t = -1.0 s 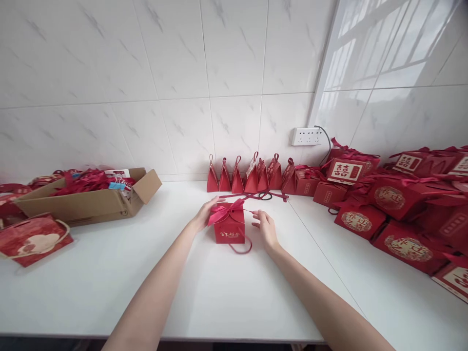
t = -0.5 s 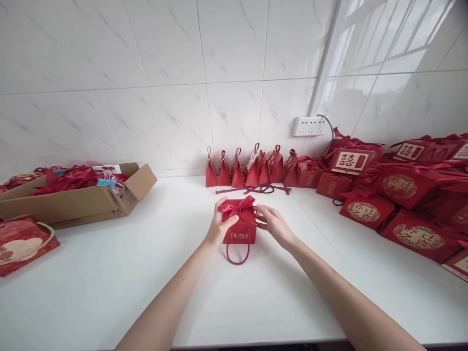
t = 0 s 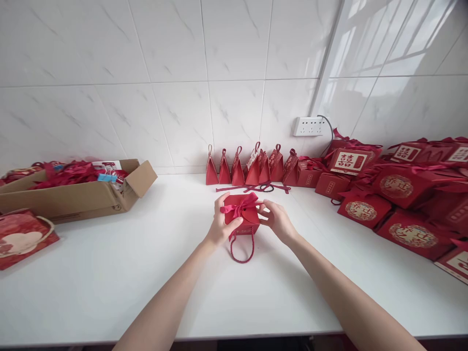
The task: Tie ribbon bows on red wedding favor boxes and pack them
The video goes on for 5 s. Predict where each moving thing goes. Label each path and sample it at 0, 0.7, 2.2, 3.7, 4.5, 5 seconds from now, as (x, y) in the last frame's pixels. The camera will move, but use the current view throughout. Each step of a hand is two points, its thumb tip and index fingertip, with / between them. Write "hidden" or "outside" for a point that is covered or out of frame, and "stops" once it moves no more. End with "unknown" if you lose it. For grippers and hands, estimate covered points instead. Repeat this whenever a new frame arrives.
right hand: (260, 202)/(259, 211) (248, 219)/(254, 226) (255, 205)/(260, 216) (246, 220)/(256, 222) (247, 217)/(258, 236) (245, 235)/(252, 250)

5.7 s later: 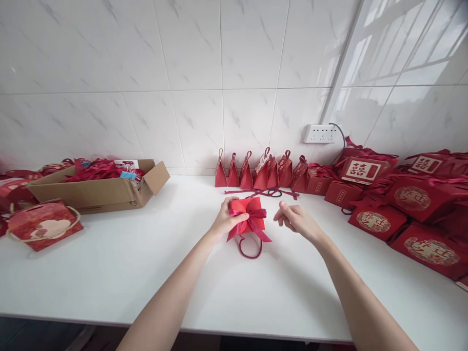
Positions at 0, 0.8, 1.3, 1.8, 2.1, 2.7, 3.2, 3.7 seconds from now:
red favor box with gold emblem and cord handle: (247, 215) (251, 212) (252, 211) (252, 214) (253, 213) (254, 211) stops
left hand: (250, 215)/(239, 200) (241, 202)/(236, 210) (239, 203)/(235, 210) (240, 204)/(236, 209) (253, 221)/(253, 225) (254, 224)/(258, 231) (232, 200)/(230, 210) (244, 211)/(244, 211)
right hand: (271, 208)/(273, 228) (263, 213)/(269, 220) (265, 212)/(271, 219) (258, 236)/(264, 192) (257, 234)/(263, 194) (258, 230)/(266, 194) stops

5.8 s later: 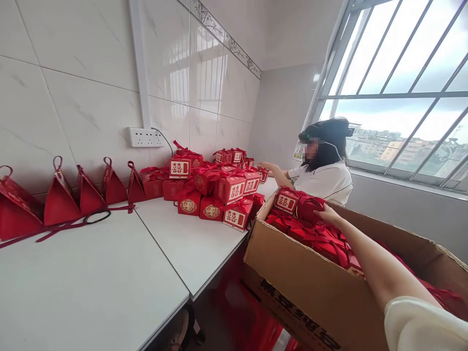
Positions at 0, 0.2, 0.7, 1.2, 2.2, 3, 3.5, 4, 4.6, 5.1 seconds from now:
red favor box with gold emblem and cord handle: (311, 209) (309, 208) (304, 221) (304, 221) (304, 221) (304, 221) (304, 221) (304, 221) (304, 221) hidden
red favor box with gold emblem and cord handle: (207, 180) (207, 180) (207, 180) (207, 180) hidden (211, 186) (200, 185) (204, 183) (200, 184) outside

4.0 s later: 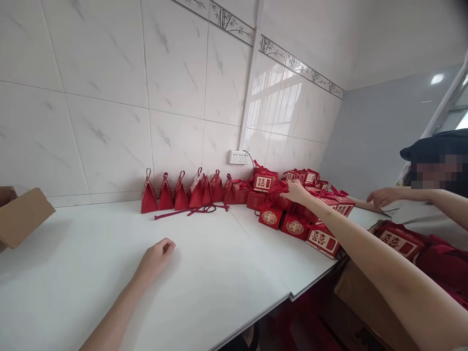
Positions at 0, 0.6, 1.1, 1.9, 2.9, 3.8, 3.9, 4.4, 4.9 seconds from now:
red favor box with gold emblem and cord handle: (287, 195) (286, 195) (191, 259) (188, 250) (187, 242) (186, 241) stops
left hand: (173, 247)/(172, 253) (173, 248)/(173, 253) (164, 231)/(177, 237) (184, 239)/(176, 234) (172, 237)/(164, 250) (167, 236)/(162, 250) (168, 236)/(162, 250) (169, 236)/(164, 249) (171, 235)/(165, 247)
right hand: (281, 195)/(285, 190) (281, 200)/(281, 188) (208, 257)/(190, 251) (206, 223)/(207, 241) (202, 231)/(205, 239) (203, 228)/(205, 237) stops

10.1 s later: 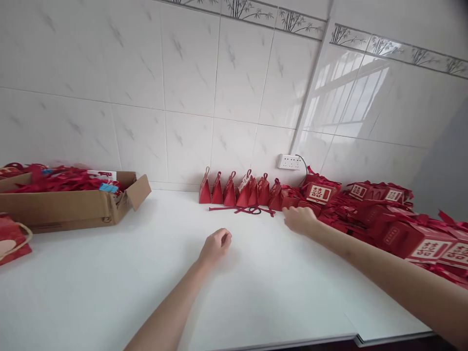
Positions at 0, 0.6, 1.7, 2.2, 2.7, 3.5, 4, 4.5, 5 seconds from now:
red favor box with cream double-happiness panel: (321, 192) (320, 191) (248, 219) (229, 247) (250, 264) stops
left hand: (229, 237)/(230, 242) (230, 237)/(230, 243) (206, 217)/(211, 220) (216, 216)/(221, 226) (240, 235)/(233, 244) (229, 226)/(220, 235) (242, 245)/(235, 249) (242, 240)/(235, 246) (241, 238)/(228, 245)
right hand: (286, 219)/(286, 217) (308, 196)/(329, 190) (255, 234)/(263, 202) (256, 226)/(249, 232) (259, 223)/(251, 228) (261, 221)/(260, 233) (261, 238)/(263, 239) (259, 227)/(264, 244) (262, 243)/(258, 236)

